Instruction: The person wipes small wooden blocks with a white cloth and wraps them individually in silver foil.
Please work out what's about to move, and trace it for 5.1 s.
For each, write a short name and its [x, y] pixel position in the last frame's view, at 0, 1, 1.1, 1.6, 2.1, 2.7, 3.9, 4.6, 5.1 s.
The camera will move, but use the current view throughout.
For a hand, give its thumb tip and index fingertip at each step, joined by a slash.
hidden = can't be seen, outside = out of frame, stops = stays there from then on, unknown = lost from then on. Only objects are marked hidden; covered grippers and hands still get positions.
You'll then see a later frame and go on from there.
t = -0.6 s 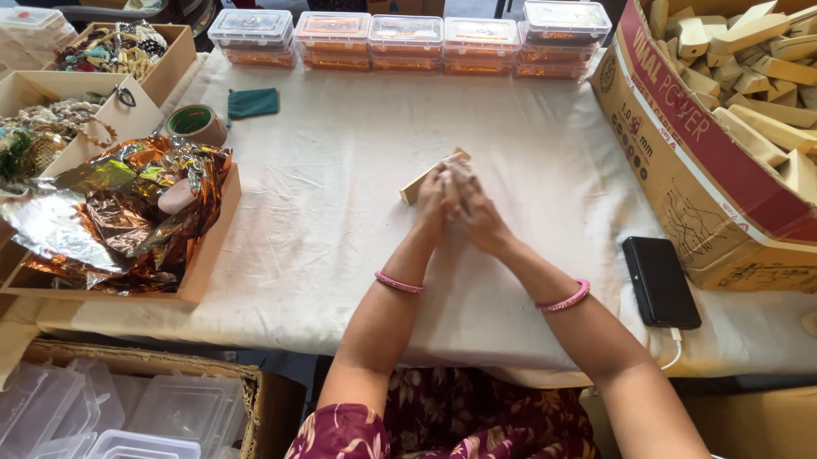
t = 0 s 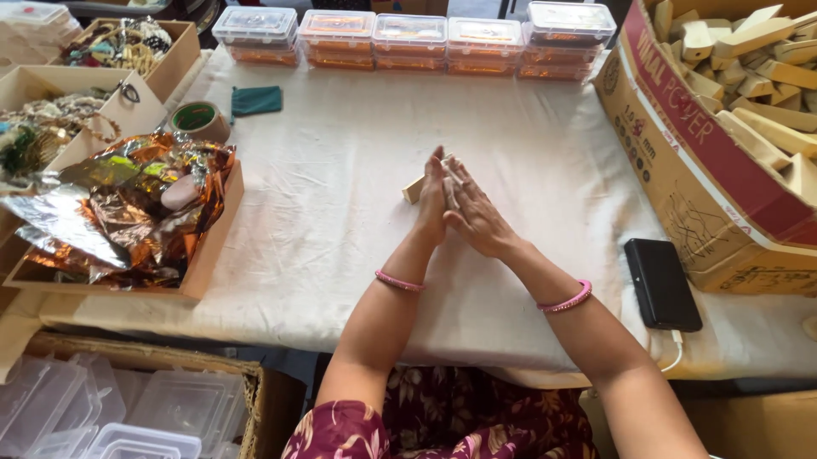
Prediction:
white cloth: [451, 186] [441, 197] [461, 180] [482, 193] [503, 195] [489, 181] [441, 187] [452, 181] [500, 169]
small wooden block: [416, 190] [416, 190] [416, 190] [432, 173] [478, 199] [466, 195] [435, 155] [465, 156] [489, 191]
small wooden block: hidden [438, 170] [442, 162] [475, 168] [468, 189] [464, 188] [445, 158] [472, 156] [482, 174]
left hand: [434, 158]/[448, 145] [404, 152]/[415, 155] [420, 153]/[437, 142] [427, 183]/[425, 166] [472, 207]/[465, 183] [464, 209]/[461, 179] [417, 160]/[434, 149] [435, 166]/[463, 157] [489, 197]/[491, 172]
right hand: [446, 207]/[455, 163] [436, 217]/[432, 193] [449, 205]/[450, 178] [477, 197]/[482, 177] [489, 180]/[502, 172] [480, 184]/[497, 164] [453, 206]/[453, 183] [445, 211]/[446, 176] [497, 172]/[498, 164]

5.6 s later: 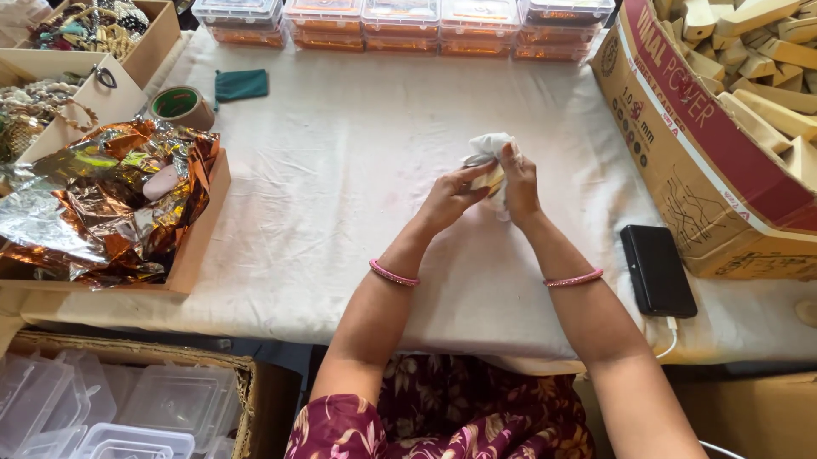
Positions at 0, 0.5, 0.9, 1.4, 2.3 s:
white cloth: [490, 150] [495, 155] [501, 152] [488, 188] [475, 146]
small wooden block: [488, 185] [489, 198] [480, 207] [483, 206] [459, 159]
small wooden block: [485, 177] [488, 185] [484, 186] [482, 194] [464, 163]
left hand: [486, 189]/[491, 161] [492, 193]/[498, 172] [489, 185]/[496, 165] [488, 202]/[498, 184] [447, 151]/[462, 135]
right hand: [508, 145]/[492, 149] [518, 144]/[488, 152] [505, 151]/[496, 151] [490, 158]/[478, 172] [449, 182]/[471, 137]

